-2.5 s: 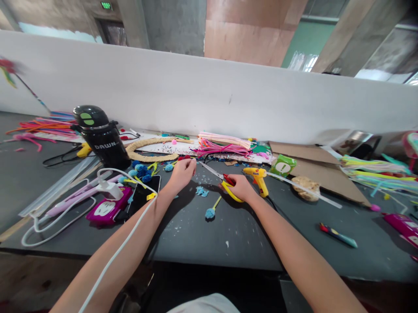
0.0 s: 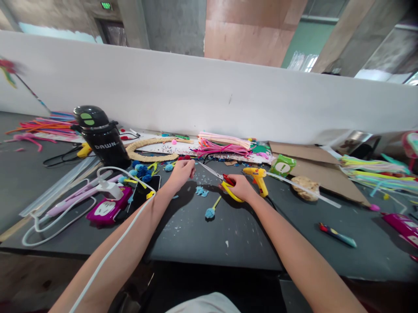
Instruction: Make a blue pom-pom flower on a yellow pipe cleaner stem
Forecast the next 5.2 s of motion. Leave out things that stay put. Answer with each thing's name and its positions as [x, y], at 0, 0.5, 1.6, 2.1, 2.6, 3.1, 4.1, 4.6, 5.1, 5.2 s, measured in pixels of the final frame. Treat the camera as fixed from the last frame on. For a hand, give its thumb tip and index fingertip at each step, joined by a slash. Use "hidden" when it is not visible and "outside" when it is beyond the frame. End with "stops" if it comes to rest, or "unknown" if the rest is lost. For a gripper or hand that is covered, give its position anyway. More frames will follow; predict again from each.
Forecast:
red and yellow handled scissors: [223, 179] [223, 179] [234, 175] [227, 181] [227, 182] [226, 181] [230, 179] [233, 183] stops
blue pom-pom flower with yellow stem: [211, 211] [211, 211] [211, 211] [211, 211] [211, 211] [210, 209] [220, 214] [220, 180] [211, 163] [210, 167]
yellow hot glue gun: [259, 177] [259, 177] [259, 177] [259, 177] [259, 177] [259, 177] [259, 177] [259, 177] [255, 167] [253, 164]
left hand: [194, 162]/[192, 173] [196, 161]/[193, 173] [197, 174]/[190, 182] [200, 189]/[194, 191] [200, 185]/[191, 188] [211, 213]/[227, 212] [218, 213]/[217, 213] [216, 179]/[215, 183] [201, 168]/[206, 166] [200, 167]/[205, 168]
right hand: [222, 186]/[230, 188] [221, 186]/[231, 188] [232, 180]/[238, 183] [230, 187]/[234, 189] [230, 187]/[234, 189] [228, 187]/[233, 187] [235, 177]/[237, 179] [255, 197]/[267, 202] [251, 175]/[251, 176] [248, 172]/[248, 173]

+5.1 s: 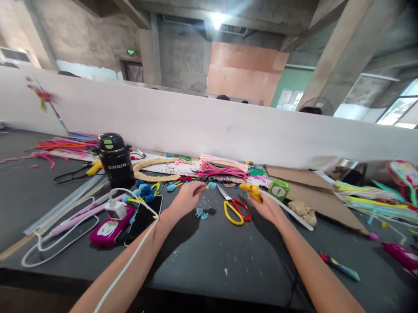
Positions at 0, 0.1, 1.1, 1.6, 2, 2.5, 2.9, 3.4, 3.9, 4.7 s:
blue pom-pom flower with yellow stem: [212, 185] [210, 189] [211, 190] [213, 192] [205, 180] [197, 180] [198, 180] [173, 180] [172, 176] [171, 188]
yellow hot glue gun: [252, 190] [250, 188] [240, 198] [241, 199] [249, 193] [258, 196] stops
left hand: [203, 189]/[207, 188] [202, 188]/[206, 189] [205, 185]/[202, 193] [207, 187]/[205, 191] [203, 179]/[200, 188] [201, 187]/[196, 186] [201, 185]/[197, 186] [167, 173]/[169, 177] [168, 172]/[168, 173] [210, 206]/[212, 182]
right hand: [249, 198]/[250, 199] [246, 195]/[246, 195] [235, 204]/[233, 208] [237, 206]/[235, 208] [244, 196]/[242, 199] [254, 200]/[258, 201] [255, 203]/[261, 200] [255, 205]/[262, 205] unknown

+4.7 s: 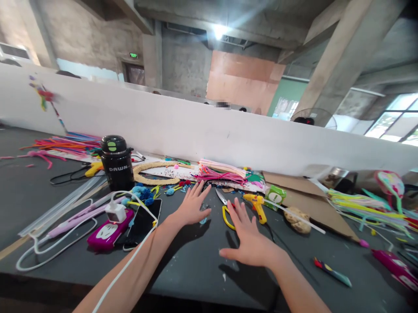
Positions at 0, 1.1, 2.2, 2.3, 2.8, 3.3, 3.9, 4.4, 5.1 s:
bundle of pastel pipe cleaners: [222, 167] [222, 167] [222, 167] [222, 167] [222, 167] [222, 167] [227, 159] [201, 151] [200, 193]
left hand: [210, 210]/[211, 186] [220, 208]/[215, 182] [242, 255]/[245, 212] [236, 241]/[236, 202] [211, 203]/[207, 178] [211, 211]/[213, 184] [211, 216]/[219, 188] [211, 204]/[202, 176] [203, 189]/[198, 170]
right hand: [224, 252]/[230, 204] [200, 227]/[199, 194] [217, 233]/[217, 203] [219, 210]/[223, 187] [222, 180]/[220, 176] [231, 163]/[230, 160] [229, 163]/[232, 158] [212, 158]/[212, 147] [204, 177]/[206, 161]

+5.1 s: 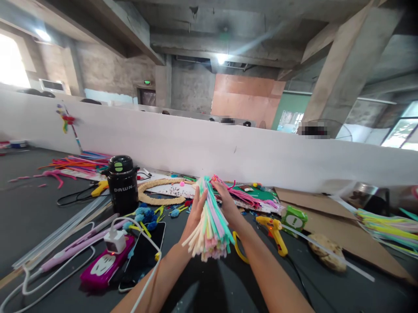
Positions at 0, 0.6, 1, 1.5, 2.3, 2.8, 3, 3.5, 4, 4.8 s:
bundle of pastel pipe cleaners: [209, 219] [199, 204] [200, 205] [202, 205] [200, 204] [196, 201] [194, 200] [188, 198] [214, 185] [220, 180]
single yellow pipe cleaner: hidden hidden hidden hidden [221, 196] [325, 274] [237, 191] [228, 273] [208, 242] [225, 212]
left hand: [212, 212]/[206, 190] [207, 208]/[192, 185] [204, 209]/[195, 186] [199, 211]/[197, 187] [195, 210]/[193, 186] unknown
right hand: [213, 199]/[214, 180] [219, 222]/[212, 221] [219, 215]/[210, 217] [220, 215]/[216, 218] [243, 193]/[239, 199] [316, 174]/[315, 177] [228, 195]/[228, 203] [214, 195]/[215, 209] [226, 179]/[225, 191] [242, 200]/[237, 204]

